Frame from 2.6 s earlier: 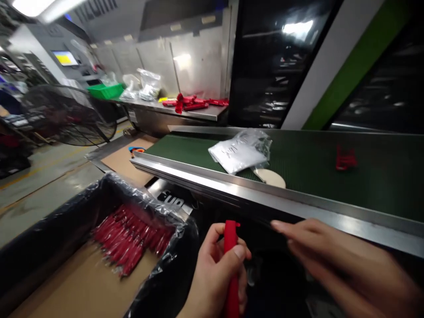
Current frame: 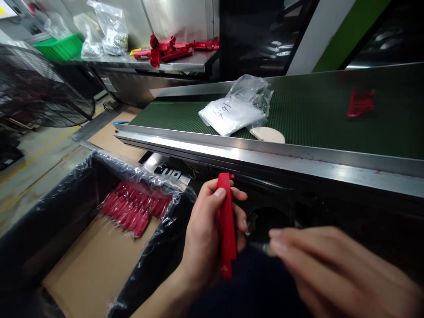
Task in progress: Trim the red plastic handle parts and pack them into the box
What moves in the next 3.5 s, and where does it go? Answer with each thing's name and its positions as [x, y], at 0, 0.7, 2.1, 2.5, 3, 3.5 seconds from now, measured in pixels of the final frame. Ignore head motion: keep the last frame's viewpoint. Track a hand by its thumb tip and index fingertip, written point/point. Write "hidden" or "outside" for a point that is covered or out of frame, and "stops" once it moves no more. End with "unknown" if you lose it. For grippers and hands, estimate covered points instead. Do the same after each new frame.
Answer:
craft knife with cream handle: [270, 250] [303, 219] [303, 220] [313, 224] [311, 227] [312, 228]
red plastic handle part: [226, 225] [234, 247] [238, 261] [242, 263] [244, 265] [244, 266]
left hand: [227, 191]/[236, 192] [272, 230]/[254, 224] [262, 229]/[277, 233] [258, 230]/[280, 236] [264, 234]/[282, 241] [263, 233]/[285, 240]
right hand: [294, 264]/[267, 250] [302, 232]/[272, 212] [311, 238]/[289, 222] [311, 241]/[287, 224] [313, 244]/[289, 229] [311, 245]/[290, 230]

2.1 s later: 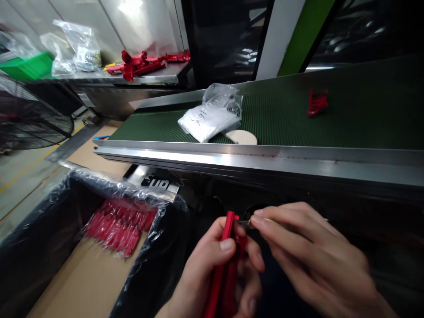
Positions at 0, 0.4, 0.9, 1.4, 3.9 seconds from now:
craft knife with cream handle: [268, 221] [277, 223] [277, 225] [279, 227] hidden
red plastic handle part: [225, 268] [229, 269] [231, 272] [232, 273] [260, 118]
left hand: [230, 235]/[245, 237] [229, 236]/[247, 240] [235, 239]/[250, 244] [235, 238]/[253, 243] [318, 114]/[303, 100]

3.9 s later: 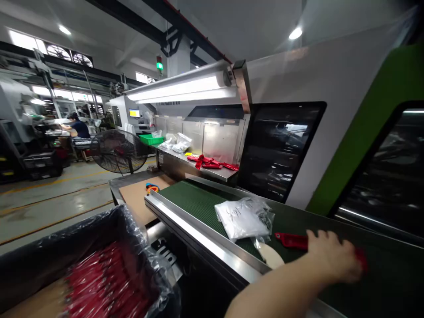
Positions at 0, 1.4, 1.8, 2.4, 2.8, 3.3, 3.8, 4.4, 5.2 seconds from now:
red plastic handle part: [360, 259] hidden hidden outside outside outside outside outside outside

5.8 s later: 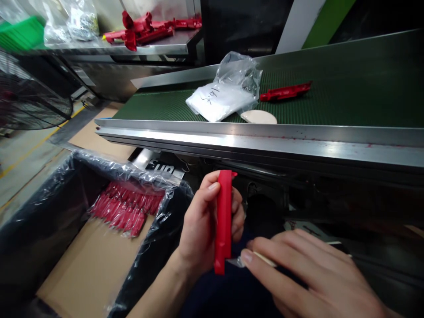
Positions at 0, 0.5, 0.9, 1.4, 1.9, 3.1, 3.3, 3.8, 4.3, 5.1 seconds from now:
craft knife with cream handle: [266, 260] [274, 199] [293, 202] [294, 205] [289, 206] [272, 209] [265, 186] [266, 207] [282, 214] [289, 219]
red plastic handle part: [224, 221] [234, 235] [238, 236] [239, 240] [241, 240] [232, 254] [232, 267] [228, 272] [228, 274] [243, 270]
left hand: [217, 182]/[227, 180] [257, 224]/[239, 212] [261, 233]/[248, 219] [249, 224]/[261, 212] [251, 224]/[264, 215] [243, 232]/[258, 221] [250, 269]/[268, 245] [230, 221]/[277, 252] [228, 217]/[273, 250] [238, 222]/[262, 234]
right hand: [269, 270]/[245, 262] [294, 214]/[266, 197] [293, 214]/[266, 198] [304, 220]/[274, 205] [299, 222]/[272, 207] [282, 228]/[264, 212] [287, 206]/[273, 190] [292, 224]/[268, 209] [295, 233]/[262, 221] [298, 230]/[266, 215]

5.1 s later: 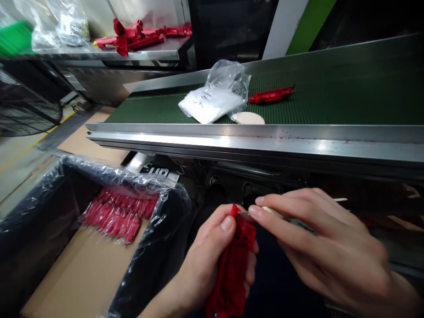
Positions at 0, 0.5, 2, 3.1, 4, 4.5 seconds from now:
craft knife with cream handle: [275, 212] [277, 206] hidden [253, 227] [340, 112] [340, 112]
red plastic handle part: [233, 263] [228, 268] [219, 241] [216, 202] [202, 196] [197, 193]
left hand: [229, 217]/[252, 229] [225, 211]/[264, 227] [219, 204]/[239, 210] [205, 174]/[220, 166] unknown

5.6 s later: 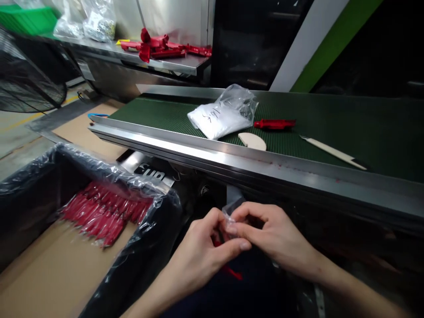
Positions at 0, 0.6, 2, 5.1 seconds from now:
red plastic handle part: [229, 268] [229, 268] [257, 220] [118, 246]
small clear plastic bag: [232, 205] [241, 218] [217, 202] [117, 247]
left hand: [248, 241]/[230, 238] [238, 221]/[238, 242] [220, 201]/[220, 217] [103, 247]/[107, 247]
right hand: [229, 226]/[229, 230] [254, 216]/[253, 214] [284, 257]/[276, 247] unknown

